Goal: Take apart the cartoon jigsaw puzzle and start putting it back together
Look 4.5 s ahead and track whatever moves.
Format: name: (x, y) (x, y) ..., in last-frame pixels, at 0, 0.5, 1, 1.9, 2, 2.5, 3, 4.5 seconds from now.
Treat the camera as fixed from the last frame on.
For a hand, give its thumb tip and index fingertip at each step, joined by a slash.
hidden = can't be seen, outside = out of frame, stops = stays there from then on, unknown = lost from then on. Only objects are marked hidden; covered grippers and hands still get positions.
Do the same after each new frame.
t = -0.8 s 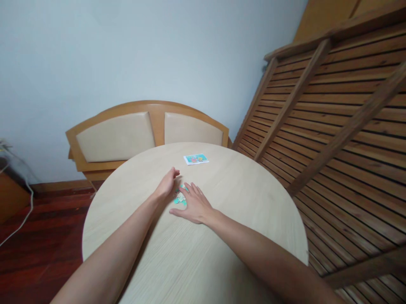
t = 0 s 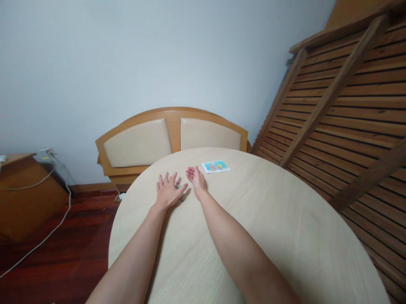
pile of colorful jigsaw puzzle pieces: (175, 189) (174, 192) (174, 192) (174, 192) (174, 192) (174, 192) (181, 191) (228, 214)
left hand: (187, 184)/(176, 174) (202, 188)/(200, 183) (231, 212)/(226, 196) (230, 212)/(225, 196) (230, 212)/(225, 196) (191, 184)/(181, 178) (192, 189)/(188, 186) (229, 218)/(231, 215)
right hand: (196, 164)/(186, 168) (231, 200)/(227, 198) (236, 213)/(235, 194) unknown

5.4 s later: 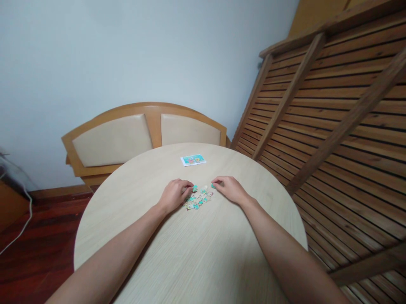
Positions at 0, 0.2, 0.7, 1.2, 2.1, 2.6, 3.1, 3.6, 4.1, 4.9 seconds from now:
left hand: (192, 188)/(193, 188) (184, 185)/(187, 186) (178, 185)/(180, 186) (186, 190)/(186, 191) (184, 187)/(185, 190) (174, 183)/(174, 184) (176, 187)/(176, 189) (185, 190)/(185, 191) (184, 186)/(185, 190) (191, 194)/(191, 194)
right hand: (214, 185)/(211, 185) (215, 186)/(212, 187) (207, 190)/(204, 188) (208, 190)/(210, 192) (212, 183)/(214, 185) (206, 188)/(205, 188) (205, 190)/(206, 191) (205, 190)/(206, 192) (203, 195)/(202, 194) (217, 191)/(215, 192)

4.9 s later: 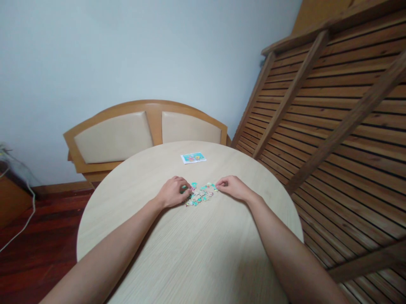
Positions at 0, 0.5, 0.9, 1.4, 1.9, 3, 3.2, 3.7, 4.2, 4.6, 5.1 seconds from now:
left hand: (191, 190)/(191, 191) (191, 193)/(192, 192) (192, 191)/(193, 192) (180, 180)/(180, 181) (183, 183)/(183, 185) (191, 193)/(193, 192) (190, 191)/(192, 190) (193, 187)/(194, 187) (194, 186)/(195, 185) (182, 185)/(186, 186) (188, 187)/(190, 187)
right hand: (217, 188)/(215, 189) (211, 194)/(209, 192) (210, 196)/(210, 195) (218, 182)/(218, 183) (223, 183)/(221, 183) (207, 196)/(205, 197) (210, 191)/(208, 193) (206, 190)/(204, 190) (205, 190)/(204, 191) (212, 193)/(211, 195) (207, 196)/(205, 196)

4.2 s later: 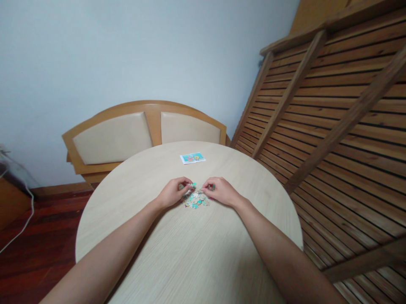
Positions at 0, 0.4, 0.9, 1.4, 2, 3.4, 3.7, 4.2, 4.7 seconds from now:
left hand: (192, 186)/(193, 186) (181, 186)/(184, 186) (186, 187)/(188, 188) (189, 194)/(191, 194) (188, 193)/(192, 194) (194, 196)/(196, 192) (196, 198)/(197, 196) (195, 197)/(195, 196) (189, 190)/(189, 191)
right hand: (203, 190)/(203, 192) (210, 194)/(209, 196) (205, 197)/(203, 196) (204, 194)/(202, 196) (210, 183)/(207, 181) (214, 198)/(212, 198) (212, 201)/(211, 201) (214, 206)/(214, 206) (210, 201)/(206, 199)

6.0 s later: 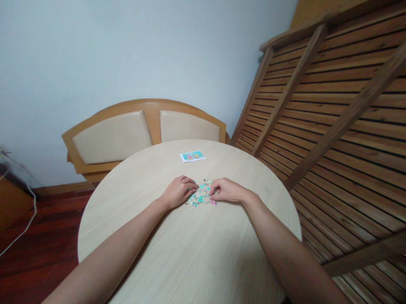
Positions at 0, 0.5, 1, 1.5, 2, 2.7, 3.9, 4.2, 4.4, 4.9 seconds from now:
left hand: (196, 190)/(200, 190) (197, 191)/(198, 193) (190, 184)/(193, 185) (185, 179)/(187, 180) (193, 184)/(193, 184) (194, 186)/(194, 187) (195, 190)/(197, 191) (195, 194)/(198, 193) (197, 200)/(200, 196) (198, 199)/(200, 198)
right hand: (212, 199)/(211, 200) (216, 197)/(212, 196) (215, 193)/(212, 194) (202, 188)/(196, 183) (202, 187)/(197, 180) (201, 187)/(197, 184) (204, 183)/(203, 184) (204, 182)/(202, 183) (204, 183)/(203, 184) (205, 196)/(205, 194)

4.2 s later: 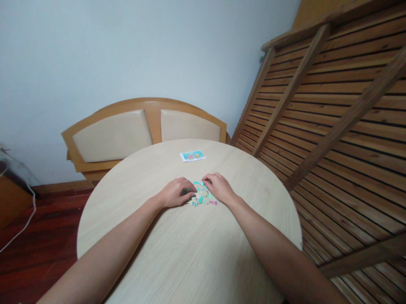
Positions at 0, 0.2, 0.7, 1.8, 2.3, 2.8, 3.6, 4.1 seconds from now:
left hand: (195, 194)/(198, 193) (196, 200)/(199, 196) (197, 199)/(200, 198) (188, 180)/(188, 183) (185, 176)/(185, 178) (176, 174)/(176, 176) (197, 200)/(199, 200) (196, 192)/(196, 195)
right hand: (204, 182)/(202, 183) (204, 183)/(202, 184) (205, 196)/(205, 194) (224, 187)/(223, 188) (215, 188)/(214, 190) (205, 199)/(200, 196) (215, 193)/(215, 193) (213, 206)/(214, 201)

